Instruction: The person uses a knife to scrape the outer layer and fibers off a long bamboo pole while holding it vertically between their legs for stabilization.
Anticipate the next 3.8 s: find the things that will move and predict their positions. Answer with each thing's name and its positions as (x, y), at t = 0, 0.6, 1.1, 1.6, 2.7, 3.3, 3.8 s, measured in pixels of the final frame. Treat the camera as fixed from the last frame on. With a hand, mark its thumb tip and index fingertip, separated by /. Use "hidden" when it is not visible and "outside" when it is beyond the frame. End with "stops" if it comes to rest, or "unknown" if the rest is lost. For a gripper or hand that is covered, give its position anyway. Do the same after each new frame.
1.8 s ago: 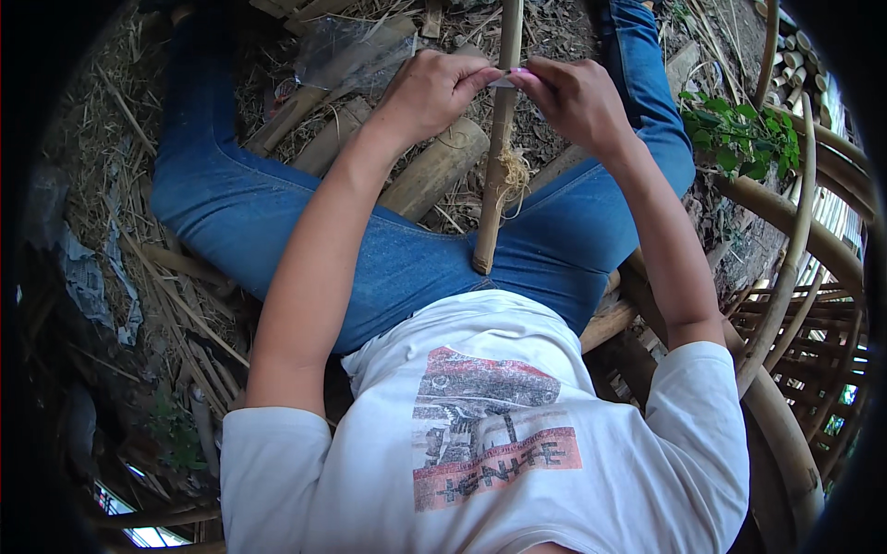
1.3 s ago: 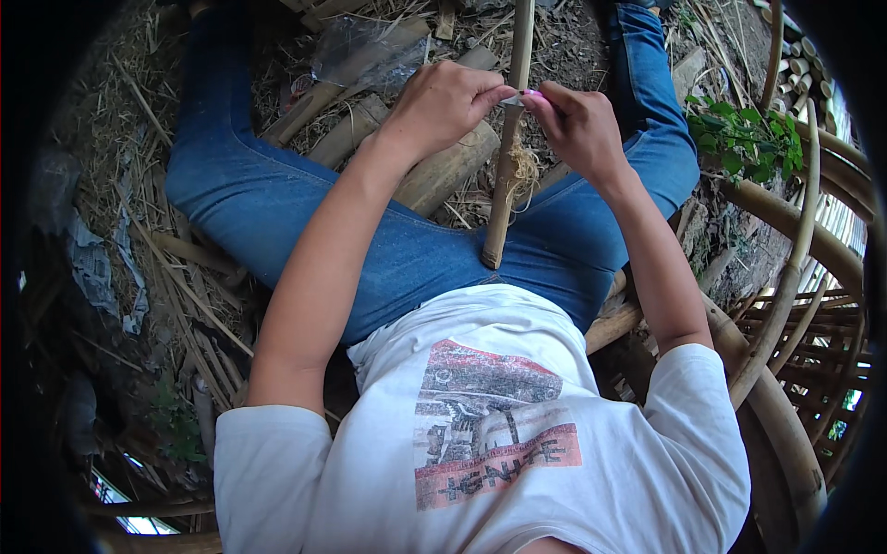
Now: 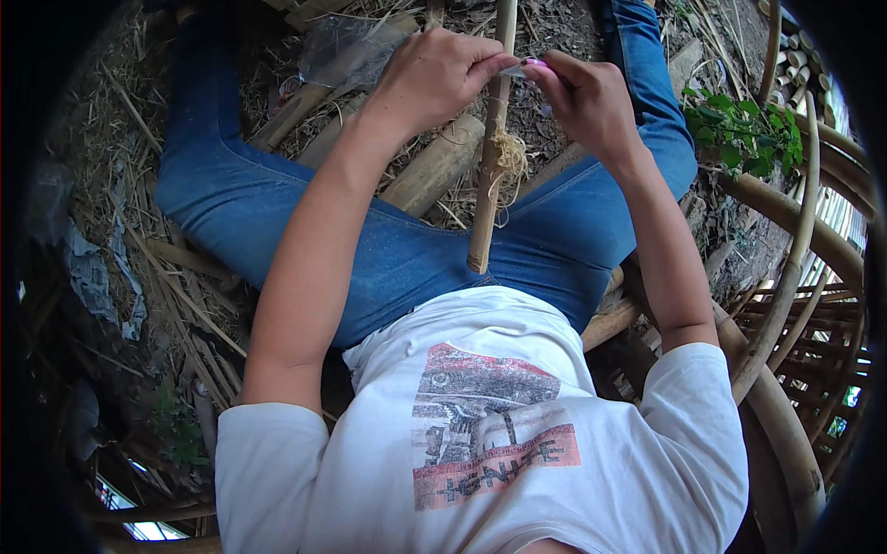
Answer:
knife with pink handle: (513, 69) (511, 22) (519, 37) (518, 59) (516, 92) (513, 93) (508, 20)
left hand: (507, 59)/(499, 58) (511, 11)/(506, 20) (518, 30)/(526, 33) (516, 56)/(518, 56) (506, 88)/(508, 84) (505, 84)/(504, 81) (511, 13)/(510, 23)
right hand: (523, 69)/(536, 71) (533, 15)/(533, 28) (533, 34)/(535, 32) (535, 60)/(535, 51) (529, 97)/(540, 96) (524, 96)/(532, 92) (524, 16)/(539, 27)

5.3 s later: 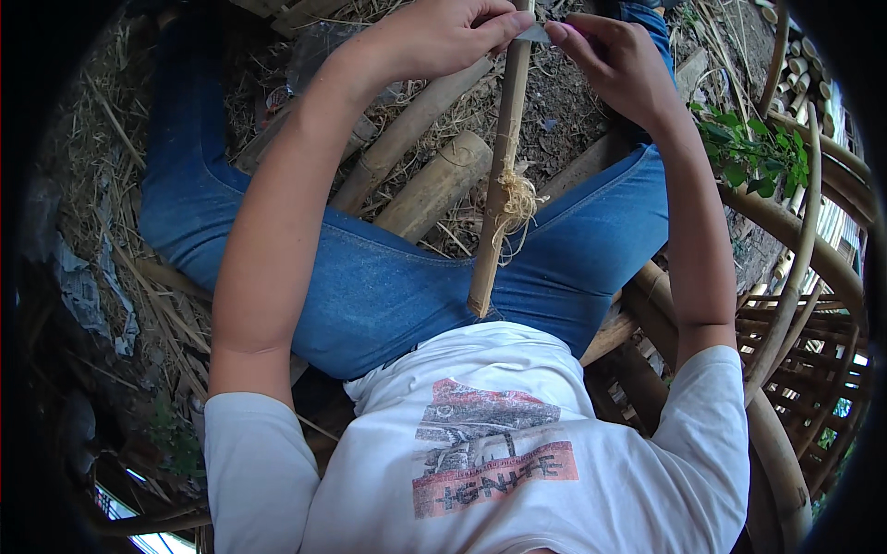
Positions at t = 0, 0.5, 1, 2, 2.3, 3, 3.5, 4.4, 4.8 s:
knife with pink handle: (534, 32) (537, 63) (528, 90) (528, 112) (524, 112) (523, 137) (530, 52) (523, 80) (526, 47)
left hand: (529, 25)/(511, 42) (539, 56)/(527, 64) (521, 85)/(515, 82) (524, 107)/(512, 102) (518, 111)/(515, 110) (517, 129)/(505, 130) (529, 48)/(510, 57) (517, 74)/(513, 72) (521, 40)/(516, 44)
right hand: (556, 29)/(571, 44) (552, 58)/(558, 56) (536, 90)/(546, 83) (537, 113)/(553, 110) (535, 116)/(549, 112) (531, 139)/(549, 141) (547, 53)/(562, 50) (533, 85)/(548, 81) (544, 46)/(550, 44)

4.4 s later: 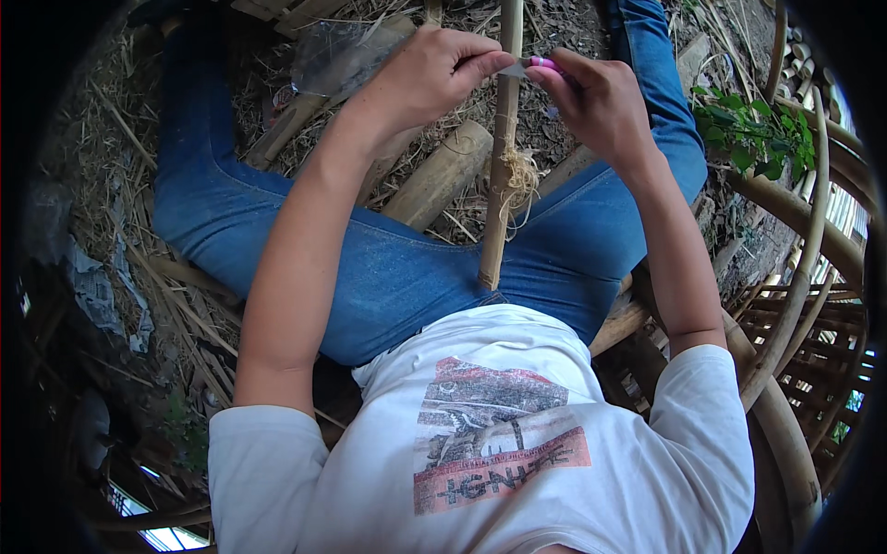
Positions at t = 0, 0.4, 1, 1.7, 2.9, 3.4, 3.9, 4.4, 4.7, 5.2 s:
knife with pink handle: (514, 68) (515, 36) (514, 89) (505, 72) (517, 95) (520, 41) (520, 91) (517, 65) (520, 47) (522, 126)
left hand: (507, 63)/(505, 61) (509, 29)/(506, 34) (507, 81)/(505, 77) (500, 55)/(487, 54) (513, 96)/(509, 93) (520, 41)/(522, 43) (514, 86)/(508, 86) (522, 58)/(511, 67) (522, 43)/(515, 52) (518, 119)/(497, 123)
right hand: (524, 72)/(540, 68) (532, 33)/(540, 32) (523, 91)/(536, 86) (517, 70)/(524, 72) (528, 97)/(534, 91) (531, 40)/(547, 45) (528, 92)/(538, 87) (532, 68)/(541, 67) (536, 44)/(545, 46) (530, 126)/(544, 127)

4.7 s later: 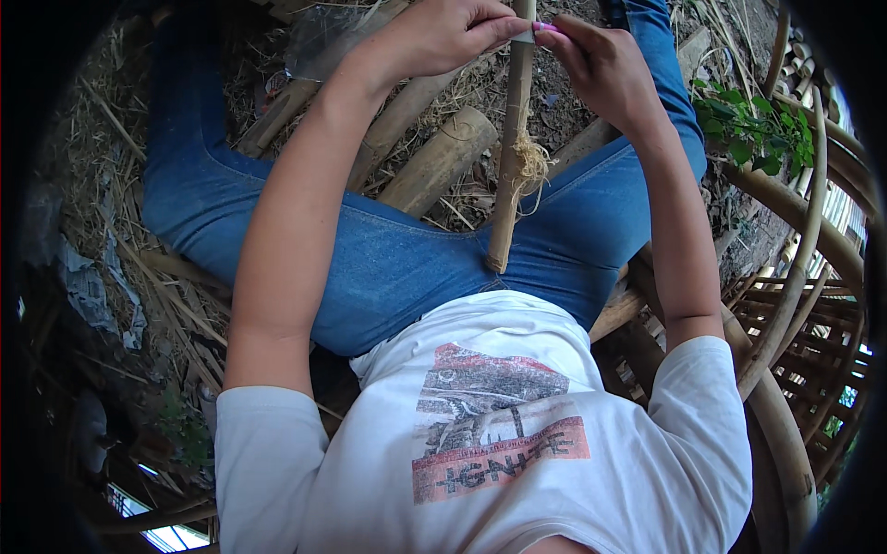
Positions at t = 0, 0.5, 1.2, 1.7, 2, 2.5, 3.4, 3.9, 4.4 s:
knife with pink handle: (524, 33) (524, 113) (523, 55) (519, 81) (516, 96) (527, 51) (518, 50) (622, 47) (600, 40)
long bamboo pole with shavings: (516, 126) (516, 126) (516, 126) (516, 126) (516, 126) (516, 126) (516, 126) (517, 97) (486, 74)
left hand: (527, 30)/(518, 38) (520, 106)/(499, 109) (521, 47)/(516, 52) (515, 77)/(515, 75) (518, 87)/(515, 90) (530, 41)/(524, 52) outside/(487, 14) outside outside
right hand: (540, 31)/(550, 34) (533, 113)/(546, 115) (537, 53)/(546, 48) (533, 84)/(548, 82) (532, 95)/(544, 94) (544, 51)/(557, 51) (557, 50)/(560, 55) (652, 62)/(636, 85) (632, 56)/(618, 76)

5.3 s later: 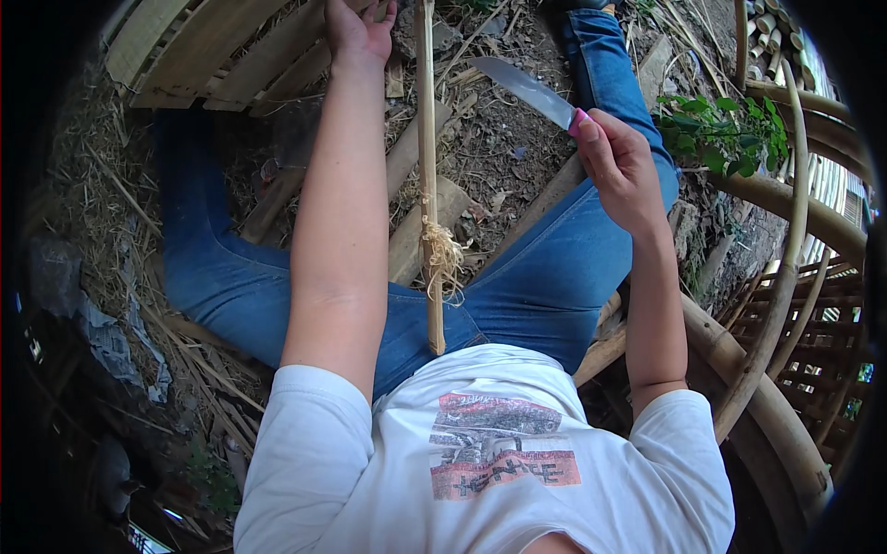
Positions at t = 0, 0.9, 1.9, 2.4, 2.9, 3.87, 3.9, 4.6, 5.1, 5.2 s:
knife with pink handle: (554, 107) (560, 105) (458, 123) (456, 151) (446, 122) (459, 112) (458, 118) (421, 152) (418, 138) (430, 134)
left hand: outside (312, 1)/outside (444, 115)/(423, 118) (446, 155)/(436, 150) (441, 125)/(430, 122) (444, 107)/(441, 100) (446, 115)/(442, 109) (415, 154)/(409, 163) (415, 138)/(397, 164) (426, 133)/(410, 154)
right hand: (577, 117)/(570, 143) (581, 116)/(567, 139) (475, 122)/(491, 110) (470, 151)/(492, 145) (464, 122)/(486, 113) (467, 109)/(485, 102) (468, 116)/(486, 109) (437, 147)/(454, 141) (441, 129)/(451, 122) (450, 123)/(457, 116)

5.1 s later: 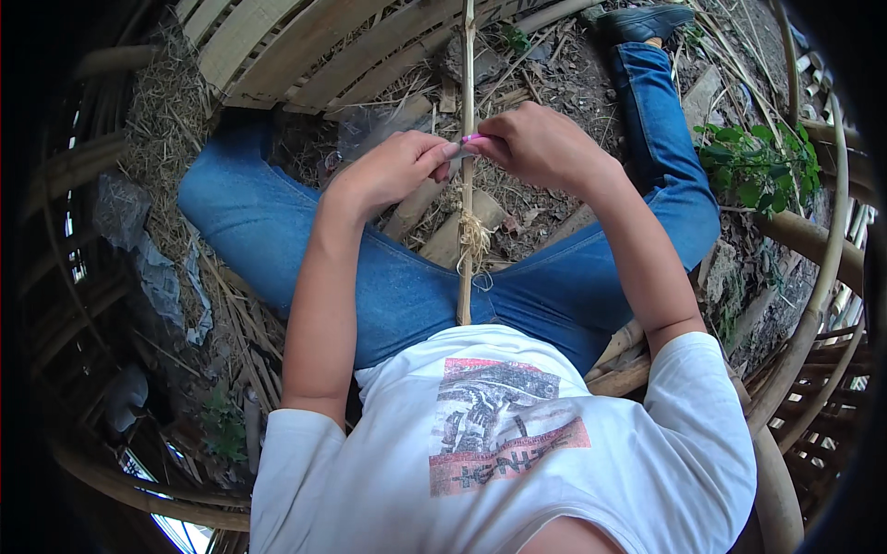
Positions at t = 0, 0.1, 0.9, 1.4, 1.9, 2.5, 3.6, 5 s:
knife with pink handle: (457, 147) (468, 145) (493, 135) (499, 123) (498, 120) (498, 107) (502, 91) (496, 98)
left hand: (454, 147)/(440, 168) (463, 143)/(452, 160) (481, 129)/(478, 152) (485, 120)/(480, 128) (489, 117)/(490, 114) (491, 102)/(482, 106) (495, 87)/(498, 89) (491, 91)/(493, 90)
right hand: (474, 141)/(488, 137) (483, 137)/(494, 132) (496, 130)/(512, 130) (505, 122)/(517, 126) (504, 120)/(520, 116) (503, 105)/(519, 100) (507, 93)/(526, 90) (497, 96)/(522, 91)

